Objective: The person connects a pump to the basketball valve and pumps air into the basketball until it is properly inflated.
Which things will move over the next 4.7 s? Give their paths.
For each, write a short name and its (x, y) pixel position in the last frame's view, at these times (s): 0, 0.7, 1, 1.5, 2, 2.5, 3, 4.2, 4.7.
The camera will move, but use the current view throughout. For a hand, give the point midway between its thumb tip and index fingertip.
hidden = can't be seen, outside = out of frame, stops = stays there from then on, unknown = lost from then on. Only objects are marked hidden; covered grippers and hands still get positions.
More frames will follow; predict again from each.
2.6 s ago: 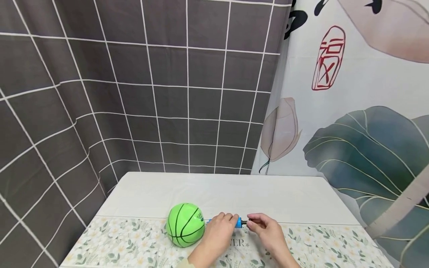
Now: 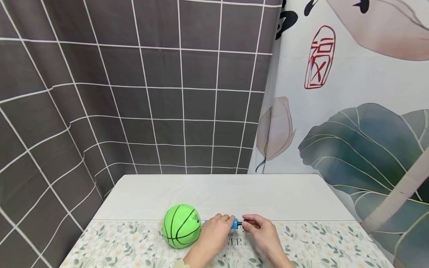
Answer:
right hand: (246, 222) (276, 220) (272, 218) (247, 221) (273, 218) (267, 216) (250, 220) (246, 221) (271, 216)

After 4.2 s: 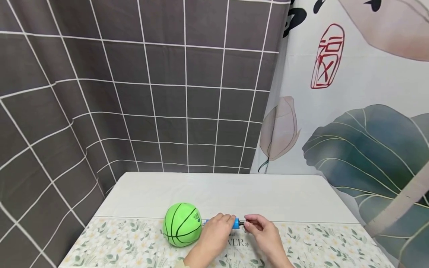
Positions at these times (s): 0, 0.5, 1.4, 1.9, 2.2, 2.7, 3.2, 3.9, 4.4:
right hand: (248, 222) (274, 217) (249, 219) (273, 217) (275, 217) (252, 218) (262, 217) (274, 215) (248, 218)

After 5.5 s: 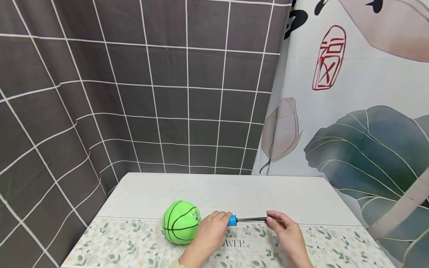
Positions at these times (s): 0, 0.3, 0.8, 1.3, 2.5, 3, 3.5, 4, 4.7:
right hand: (271, 216) (251, 219) (267, 216) (273, 216) (274, 217) (270, 216) (248, 221) (275, 216) (251, 220)

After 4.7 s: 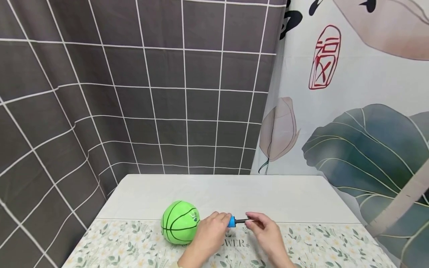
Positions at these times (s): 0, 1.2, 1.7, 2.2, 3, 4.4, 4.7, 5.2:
right hand: (250, 219) (268, 213) (243, 217) (272, 215) (251, 220) (248, 220) (263, 215) (273, 214)

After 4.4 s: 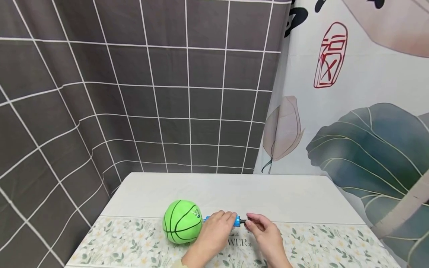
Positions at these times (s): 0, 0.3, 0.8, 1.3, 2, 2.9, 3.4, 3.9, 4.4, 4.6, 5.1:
right hand: (251, 219) (266, 215) (276, 214) (259, 218) (279, 213) (253, 220) (279, 214) (270, 215) (258, 219) (271, 215) (277, 216)

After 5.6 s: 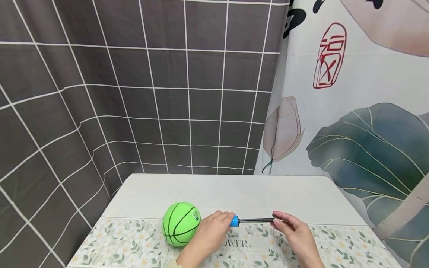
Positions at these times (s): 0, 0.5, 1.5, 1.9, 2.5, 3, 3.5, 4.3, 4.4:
right hand: (276, 218) (251, 221) (271, 214) (257, 220) (278, 213) (248, 218) (250, 222) stops

